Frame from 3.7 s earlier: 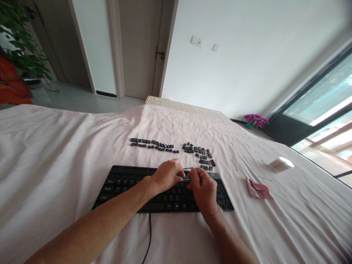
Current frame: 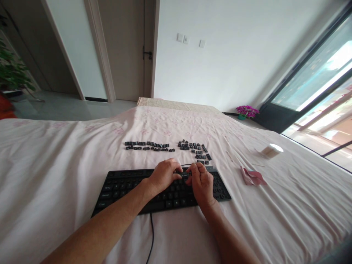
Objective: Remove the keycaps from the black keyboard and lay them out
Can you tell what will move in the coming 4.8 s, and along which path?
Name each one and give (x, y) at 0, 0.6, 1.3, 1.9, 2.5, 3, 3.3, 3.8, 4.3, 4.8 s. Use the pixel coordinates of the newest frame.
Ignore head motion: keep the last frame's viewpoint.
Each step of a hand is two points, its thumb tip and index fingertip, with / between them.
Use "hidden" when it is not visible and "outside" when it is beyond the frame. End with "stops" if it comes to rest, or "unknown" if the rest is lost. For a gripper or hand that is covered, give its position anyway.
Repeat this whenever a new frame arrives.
wire keycap puller: (187, 172) (185, 165) (199, 155) (190, 172) (194, 151) hidden hidden hidden (174, 143) (127, 173)
wide black keycap: hidden hidden hidden (186, 174) (179, 163) (174, 150) (175, 145) stops
left hand: (181, 178)/(182, 173) (180, 176)/(181, 173) (181, 177)/(182, 173) (185, 177)/(183, 174) (176, 167)/(175, 165) (161, 156)/(162, 151) (124, 155)/(126, 154) (119, 160)/(123, 161) (111, 170)/(117, 169) (99, 176)/(108, 172)
right hand: (193, 164)/(189, 171) (185, 161)/(185, 171) (191, 151)/(191, 162) (192, 166)/(188, 173) (191, 150)/(185, 151) (177, 149)/(176, 150) (178, 142)/(178, 144) (176, 143)/(175, 145) (167, 136)/(164, 144) (114, 173)/(119, 174)

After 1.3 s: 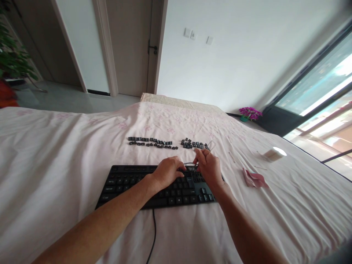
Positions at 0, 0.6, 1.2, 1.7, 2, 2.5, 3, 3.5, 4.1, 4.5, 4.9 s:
wire keycap puller: (204, 154) (194, 171) (200, 150) hidden hidden hidden (179, 141) (132, 168) (112, 171) (114, 175) (118, 176)
wide black keycap: hidden (190, 173) (183, 161) (178, 148) (179, 143) (176, 143) stops
left hand: (184, 176)/(185, 172) (188, 175)/(186, 172) (180, 165)/(179, 163) (166, 153)/(167, 149) (129, 151)/(130, 149) (123, 155)/(126, 156) (115, 165)/(120, 163) (103, 170)/(112, 166) (104, 187)/(108, 180) (109, 183)/(111, 186) (109, 184)/(111, 185)
right hand: (196, 150)/(195, 161) (197, 165)/(192, 172) (197, 149)/(190, 149) (182, 147)/(180, 148) (182, 140)/(181, 142) (179, 141)/(178, 143) (173, 134)/(168, 141) (120, 168)/(125, 168) (100, 176)/(103, 182) (101, 179)/(101, 184) (104, 180)/(104, 185)

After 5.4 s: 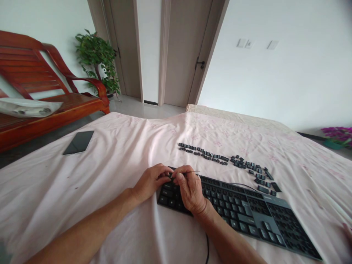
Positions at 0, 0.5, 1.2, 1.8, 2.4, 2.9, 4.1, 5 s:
wire keycap puller: (186, 174) (199, 166) (213, 173) (213, 172) (218, 172) (228, 166) (184, 173) (193, 179)
small black keycap: (170, 175) (165, 161) (184, 139) stops
left hand: (172, 178)/(173, 174) (167, 164)/(166, 161) (184, 141)/(185, 139) (182, 141)/(182, 141) (182, 140)/(181, 140) (176, 160)/(174, 168) (178, 187)/(178, 181) (181, 183)/(177, 180)
right hand: (179, 173)/(175, 175) (197, 162)/(192, 166) (210, 165)/(203, 171) (209, 166)/(203, 172) (216, 165)/(209, 168) (231, 162)/(224, 162) (177, 174)/(177, 177) (185, 178)/(182, 181)

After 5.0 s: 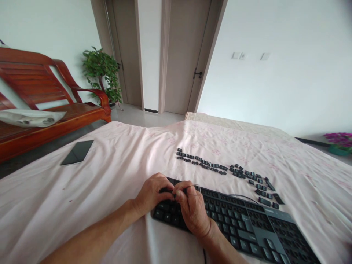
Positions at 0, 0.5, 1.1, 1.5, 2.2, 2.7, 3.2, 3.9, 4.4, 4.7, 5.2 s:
wire keycap puller: (188, 191) (210, 181) (213, 184) (214, 184) (193, 186) (186, 186) (193, 196) (208, 190) (219, 181) (224, 181) (225, 182)
small black keycap: (173, 192) (175, 157) (184, 150) stops
small black keycap: hidden hidden hidden hidden hidden hidden hidden (180, 192) (179, 178) (184, 160) (191, 148)
left hand: (176, 195)/(173, 192) (179, 159)/(178, 157) (185, 149)/(185, 149) (185, 148)/(185, 147) (178, 195)/(182, 190) (182, 199)/(180, 195) (182, 198)/(178, 195) (181, 197)/(182, 192) (180, 180)/(180, 178) (185, 159)/(184, 158) (192, 150)/(194, 149)
right hand: (180, 190)/(177, 193) (204, 176)/(199, 182) (207, 180)/(202, 186) (208, 179)/(203, 185) (185, 187)/(184, 190) (179, 190)/(178, 193) (184, 194)/(181, 196) (202, 185)/(196, 187) (214, 176)/(207, 180) (220, 175)/(212, 180) (222, 175)/(212, 182)

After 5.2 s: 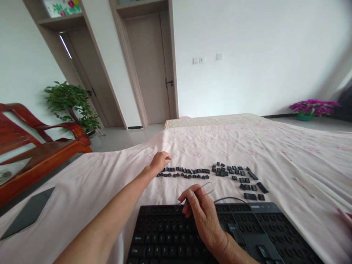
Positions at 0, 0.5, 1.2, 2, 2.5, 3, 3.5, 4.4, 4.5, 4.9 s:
wire keycap puller: (195, 194) (196, 194) (194, 195) (166, 214) (166, 226) (176, 223) (186, 207) (196, 196) (196, 196) (194, 199)
small black keycap: hidden hidden hidden hidden hidden hidden (147, 217) (168, 162) stops
left hand: (169, 162)/(172, 160) (169, 165)/(169, 163) (165, 158)/(165, 160) (156, 232)/(158, 221) (160, 234)/(160, 226) (161, 234)/(159, 227) (158, 221)/(157, 215) (169, 161)/(169, 162) (169, 162)/(169, 163) (169, 159)/(168, 161)
right hand: (189, 188)/(184, 199) (190, 189)/(184, 198) (187, 193)/(181, 201) (155, 220)/(158, 225) (155, 230)/(156, 235) (162, 224)/(162, 230) (179, 203)/(176, 210) (189, 190)/(185, 201) stops

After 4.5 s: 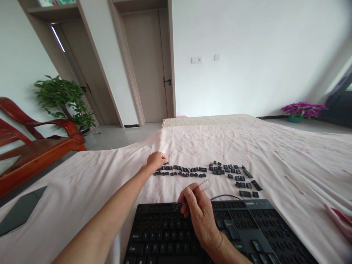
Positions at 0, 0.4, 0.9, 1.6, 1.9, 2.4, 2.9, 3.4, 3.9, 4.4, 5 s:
wire keycap puller: (194, 194) (193, 196) (178, 206) (171, 218) (176, 217) (171, 215) (175, 222) (179, 214) (194, 192) (199, 194) (198, 194)
small black keycap: hidden hidden hidden hidden hidden hidden hidden (163, 219) (161, 183) (170, 158) (169, 161)
left hand: (167, 161)/(166, 161) (167, 158)/(166, 160) (159, 215)/(163, 210) (166, 229)/(162, 224) (166, 230)/(163, 223) (168, 226)/(158, 228) (167, 230)/(159, 232) (167, 222)/(166, 221) (163, 188)/(165, 180) (172, 159)/(173, 157) (172, 163)/(172, 162)
right hand: (187, 188)/(183, 199) (185, 190)/(182, 200) (168, 208)/(169, 214) (160, 222)/(161, 228) (164, 220)/(165, 226) (160, 221)/(163, 225) (162, 227)/(164, 230) (165, 217)/(167, 221) (186, 188)/(184, 197) (191, 188)/(187, 198) (192, 187)/(187, 198)

